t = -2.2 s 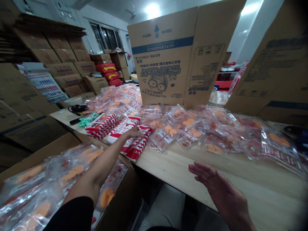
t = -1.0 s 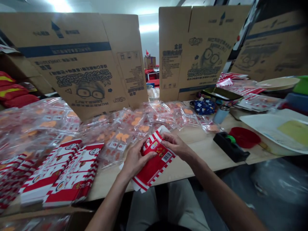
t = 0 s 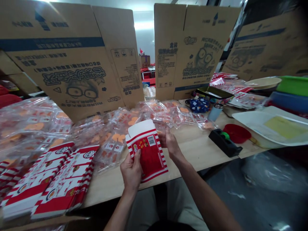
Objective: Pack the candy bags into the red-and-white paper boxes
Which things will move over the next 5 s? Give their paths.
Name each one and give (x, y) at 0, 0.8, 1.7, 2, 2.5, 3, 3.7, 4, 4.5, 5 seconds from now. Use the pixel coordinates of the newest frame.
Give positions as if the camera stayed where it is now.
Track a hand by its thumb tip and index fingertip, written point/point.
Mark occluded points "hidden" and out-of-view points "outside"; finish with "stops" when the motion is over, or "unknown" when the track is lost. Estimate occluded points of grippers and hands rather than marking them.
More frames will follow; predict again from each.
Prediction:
red-and-white paper box: (147, 151) (149, 142) (153, 176) (154, 181) (160, 207) (159, 204) (160, 206) stops
left hand: (142, 151)/(143, 149) (145, 156)/(148, 157) (140, 158)/(138, 151) (140, 161)/(141, 160) (145, 173)/(145, 169) (139, 164)/(144, 158) (143, 168)/(143, 159) (144, 168)/(145, 164) (142, 172)/(144, 168) (143, 169)/(146, 165)

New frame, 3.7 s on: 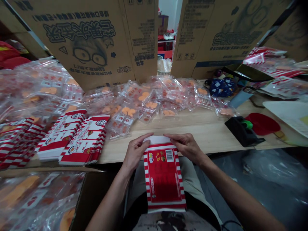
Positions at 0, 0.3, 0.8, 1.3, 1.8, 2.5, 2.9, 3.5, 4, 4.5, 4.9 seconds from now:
red-and-white paper box: (164, 175) (164, 176) (163, 177) (164, 176) (163, 177) (159, 142) (158, 132) (155, 130) (161, 134) (162, 133) (165, 129)
left hand: (153, 141)/(153, 134) (153, 142)/(154, 138) (151, 145)/(152, 142) (154, 142)/(155, 139) (151, 146)/(153, 145) (152, 131)/(153, 127) (150, 126)/(138, 111) (146, 136)/(145, 128) (160, 154)/(162, 146) (161, 152)/(164, 145) (160, 145)/(165, 138)
right hand: (171, 141)/(163, 138) (171, 143)/(165, 144) (168, 146)/(161, 145) (168, 144)/(165, 148) (171, 151)/(162, 144) (174, 131)/(167, 125) (175, 131)/(173, 115) (177, 135)/(166, 131) (178, 153)/(168, 144) (172, 148)/(168, 147) (179, 145)/(172, 134)

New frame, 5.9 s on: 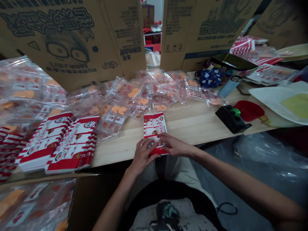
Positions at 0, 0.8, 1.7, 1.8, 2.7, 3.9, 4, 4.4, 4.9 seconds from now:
red-and-white paper box: (155, 133) (149, 117) (143, 121) (143, 123) (141, 126) (143, 130) (139, 130) (141, 138) (142, 138)
left hand: (159, 154)/(159, 142) (154, 124)/(154, 117) (131, 109)/(131, 103) (125, 110)/(131, 106) (132, 121)/(129, 116) (150, 140)/(151, 140) (152, 146)/(155, 143) (153, 160)/(156, 154) (157, 149)/(157, 155)
right hand: (164, 146)/(160, 146) (162, 114)/(151, 106) (156, 114)/(149, 106) (157, 111)/(148, 107) (157, 118)/(145, 110) (159, 129)/(152, 124) (161, 136)/(154, 132) (168, 152)/(158, 149) (166, 153)/(162, 147)

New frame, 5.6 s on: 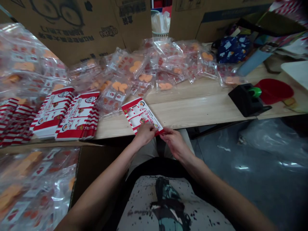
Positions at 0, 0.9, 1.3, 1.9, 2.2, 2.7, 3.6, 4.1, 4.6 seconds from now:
red-and-white paper box: (142, 118) (140, 118) (148, 93) (155, 107) (160, 103) (170, 53) (170, 85) (167, 87) (165, 85)
black tape dispenser: (248, 100) (248, 100) (248, 100) (248, 100) (248, 100) (258, 89) (238, 98) (238, 97) (235, 101)
left hand: (156, 130)/(155, 135) (141, 135)/(145, 128) (133, 91)/(131, 82) (152, 91)/(152, 87) (158, 83)/(156, 79) (159, 59)/(163, 36) (163, 93)/(170, 91) (157, 91)/(159, 88) (157, 90)/(161, 88)
right hand: (162, 138)/(159, 131) (163, 131)/(152, 123) (174, 83)/(159, 72) (173, 87)/(164, 85) (181, 77)/(178, 77) (242, 88)/(237, 80) (241, 100)/(241, 101) (243, 104)/(243, 105) (240, 112)/(237, 115)

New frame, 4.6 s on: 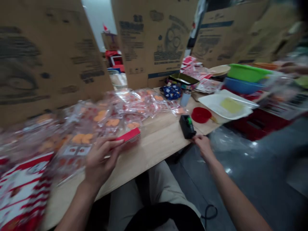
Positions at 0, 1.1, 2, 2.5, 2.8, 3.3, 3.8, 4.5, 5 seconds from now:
red-and-white paper box: (126, 140) (108, 156) (89, 141) (142, 169) (138, 188) (115, 157) (114, 165) (115, 161) (114, 157)
clear candy bag: (133, 123) (133, 123) (133, 123) (133, 123) (133, 123) (133, 123) (133, 122) (150, 127) (162, 128)
left hand: (120, 146)/(123, 144) (118, 155)/(122, 149) (94, 132)/(92, 129) (134, 187)/(129, 157) (126, 178)/(125, 165) (121, 160)/(115, 148) (115, 185)/(123, 166) (119, 170)/(121, 159) (121, 161)/(122, 153)
right hand: (192, 136)/(192, 139) (122, 148)/(125, 129) (138, 134)/(141, 120) (149, 147)/(147, 143) (139, 162)/(132, 163) (145, 132)/(141, 127) (132, 133)/(131, 123) (155, 143)/(150, 131) (174, 125)/(170, 123)

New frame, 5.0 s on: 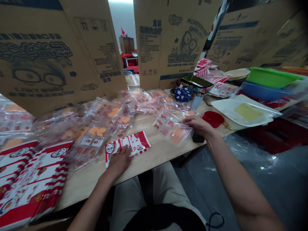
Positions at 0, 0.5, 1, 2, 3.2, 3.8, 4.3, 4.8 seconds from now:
red-and-white paper box: (128, 148) (128, 148) (128, 148) (128, 148) (133, 144) (137, 149) (142, 138) (129, 135)
clear candy bag: (172, 128) (152, 113) (150, 144) (145, 172) (182, 138) (170, 153) (169, 134) (137, 112)
left hand: (130, 155)/(131, 148) (144, 141)/(145, 135) (128, 150)/(138, 145) (136, 148)/(133, 146) (140, 163)/(127, 131) (141, 165)/(132, 135) (148, 155)/(136, 123) (144, 143)/(111, 125)
right hand: (184, 126)/(180, 123) (162, 125)/(163, 120) (169, 124)/(160, 124) (150, 150)/(147, 134) (171, 115)/(169, 111) (155, 132)/(152, 134) (142, 122)/(142, 121) (80, 54)/(98, 68)

